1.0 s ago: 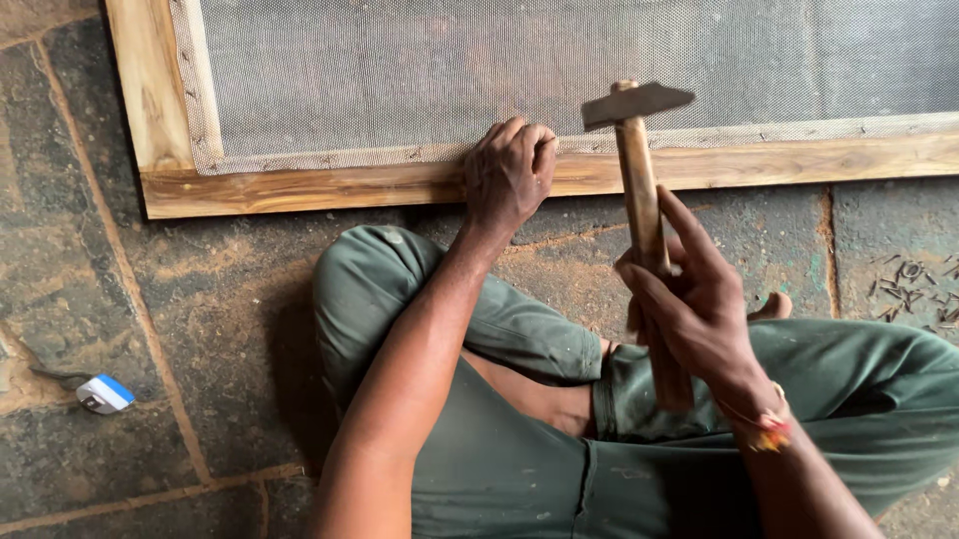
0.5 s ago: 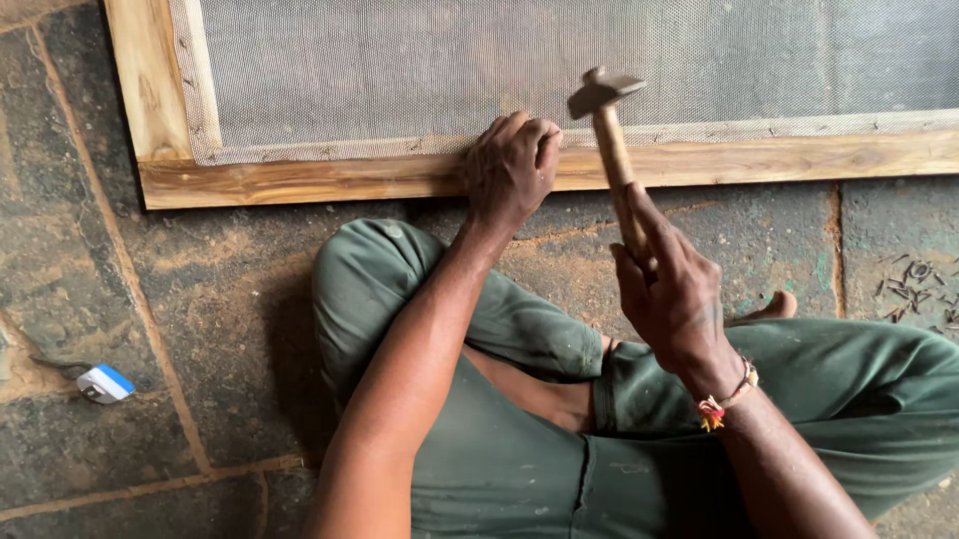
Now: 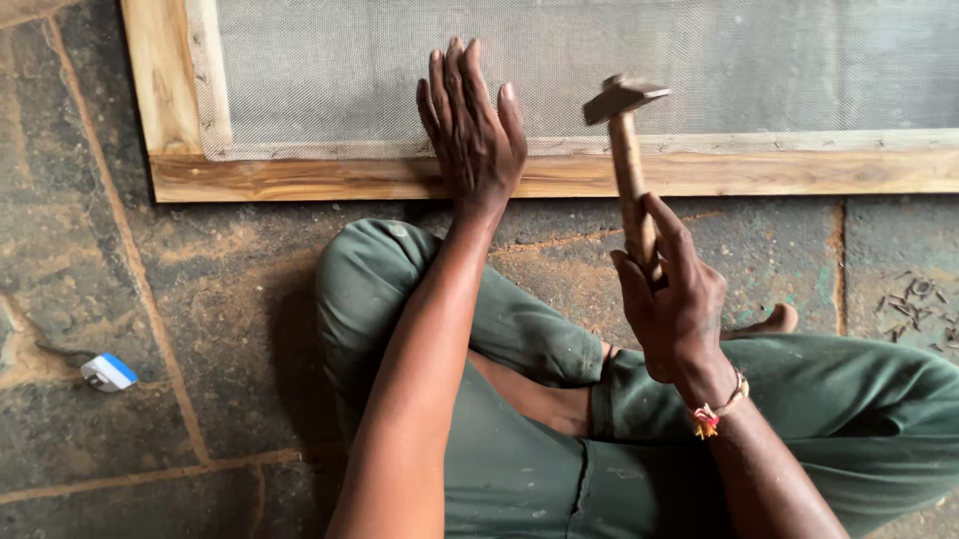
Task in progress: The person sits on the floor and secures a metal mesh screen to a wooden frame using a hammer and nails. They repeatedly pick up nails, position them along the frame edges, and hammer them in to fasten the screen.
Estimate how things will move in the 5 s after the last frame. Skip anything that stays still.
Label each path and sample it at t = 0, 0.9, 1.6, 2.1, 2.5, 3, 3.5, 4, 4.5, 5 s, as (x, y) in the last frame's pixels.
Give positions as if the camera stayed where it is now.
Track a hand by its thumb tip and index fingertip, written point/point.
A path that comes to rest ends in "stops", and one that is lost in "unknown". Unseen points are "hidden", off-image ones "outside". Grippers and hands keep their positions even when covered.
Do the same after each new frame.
wooden-handled hammer: (631, 187) (636, 182) (604, 194) (607, 194) (617, 247) (587, 319) (582, 315) (581, 337) stops
left hand: (501, 87)/(469, 43) (502, 90)/(466, 48) (503, 90)/(467, 50) (500, 90)/(463, 49) (502, 89)/(468, 49) (556, 13)/outside (531, 2)/outside outside (473, 49)/outside (477, 50)/outside
right hand: (618, 259)/(652, 201) (623, 247)/(650, 199) (608, 265)/(613, 208) (610, 264)/(612, 211) (605, 306)/(628, 240) (584, 348)/(591, 311) (582, 342)/(589, 316) (581, 357)/(582, 324) stops

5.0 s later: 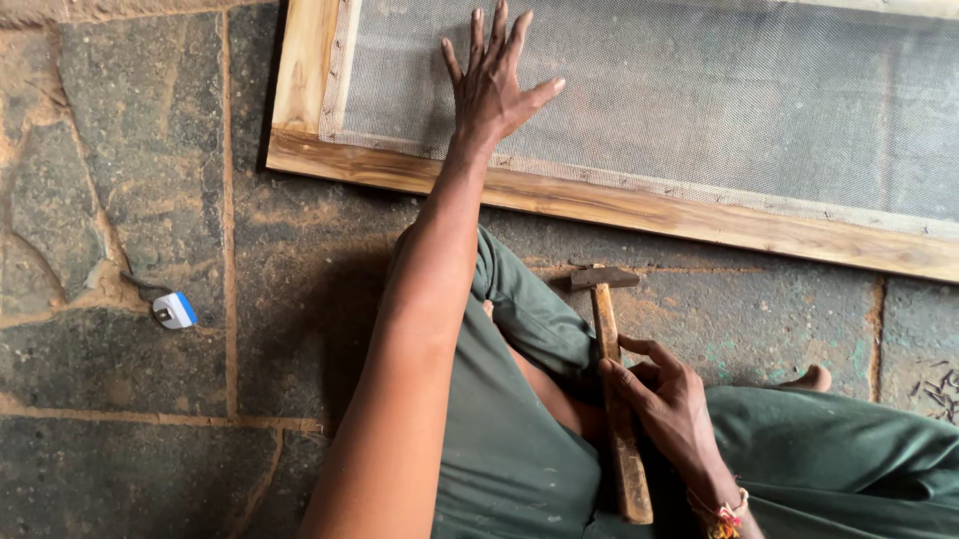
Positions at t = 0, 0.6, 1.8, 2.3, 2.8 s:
wooden-handled hammer: (611, 362) (608, 365) (572, 359) stops
left hand: (565, 89)/(527, 2) (600, 93)/(575, 20) (600, 109)/(564, 45) unknown
right hand: (610, 366)/(616, 342) (608, 367)/(616, 345) outside outside outside

